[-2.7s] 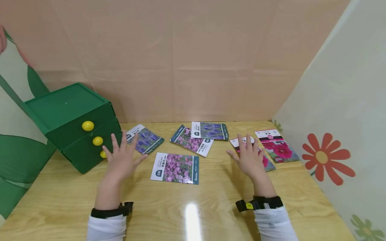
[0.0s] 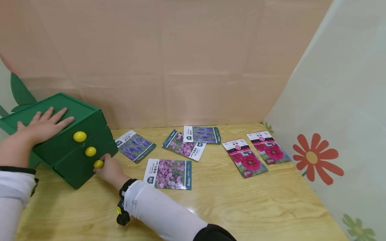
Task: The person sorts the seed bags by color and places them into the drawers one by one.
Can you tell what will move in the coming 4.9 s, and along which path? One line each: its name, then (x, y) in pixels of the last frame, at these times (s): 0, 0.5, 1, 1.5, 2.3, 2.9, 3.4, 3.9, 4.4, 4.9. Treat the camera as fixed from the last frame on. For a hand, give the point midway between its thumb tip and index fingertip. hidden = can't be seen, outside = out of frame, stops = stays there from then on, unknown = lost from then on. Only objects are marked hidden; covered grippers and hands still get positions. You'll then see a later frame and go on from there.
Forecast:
green drawer with yellow knob: (94, 167) (97, 168) (99, 169) (102, 172) (105, 174) stops
right hand: (108, 167) (111, 169) (120, 172) (128, 177) (136, 183) (136, 183) (136, 183) (145, 141) (156, 138) (154, 145)

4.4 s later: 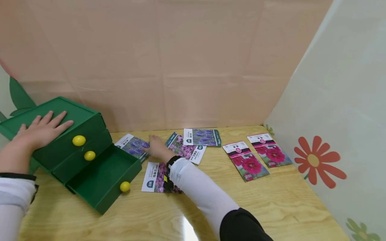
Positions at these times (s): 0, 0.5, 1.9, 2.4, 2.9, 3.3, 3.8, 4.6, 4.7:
purple lavender seed packet: (134, 147) (133, 146) (133, 143) (137, 137) (145, 135) (140, 140) (144, 143) stops
left hand: (76, 115) (75, 116) (75, 117) (75, 116) (74, 116) (75, 117) (75, 117) (81, 129) (94, 134)
right hand: (156, 141) (154, 148) (155, 143) (160, 135) (169, 135) (168, 142) (171, 145) stops

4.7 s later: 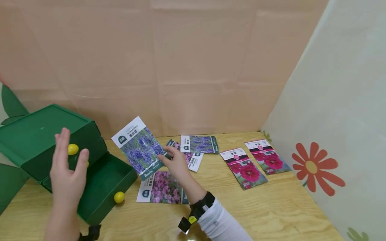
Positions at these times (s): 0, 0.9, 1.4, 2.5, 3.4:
purple lavender seed packet: (139, 148) (138, 147) (132, 152) (130, 155) (122, 171)
left hand: (88, 137) (128, 151) (131, 150) (134, 154) (119, 167)
right hand: (169, 151) (169, 151) (166, 155) (164, 158) (193, 132)

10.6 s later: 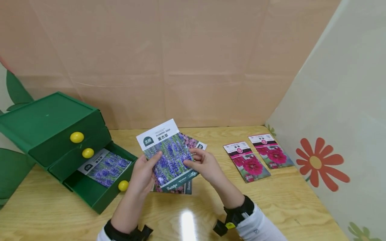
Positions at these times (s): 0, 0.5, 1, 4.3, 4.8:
purple lavender seed packet: (168, 155) (167, 157) (167, 157) (108, 167) (105, 166)
left hand: (170, 148) (170, 150) (170, 150) (97, 165) (82, 149)
right hand: (195, 156) (196, 156) (196, 157) (134, 187) (134, 187)

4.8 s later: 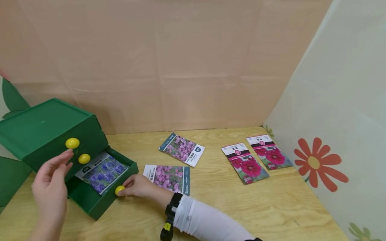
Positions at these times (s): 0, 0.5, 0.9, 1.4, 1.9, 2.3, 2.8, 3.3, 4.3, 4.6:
green drawer with yellow knob: (101, 187) (100, 187) (100, 187) (102, 186) (103, 182) (102, 179) (98, 174) (96, 174) (95, 178) (95, 178)
left hand: (77, 155) (39, 112) (60, 107) (66, 115) (68, 117) (73, 119) stops
right hand: (131, 191) (131, 192) (132, 191) (132, 192) (131, 185) (126, 178) (116, 172) (113, 175) (104, 160) (104, 160)

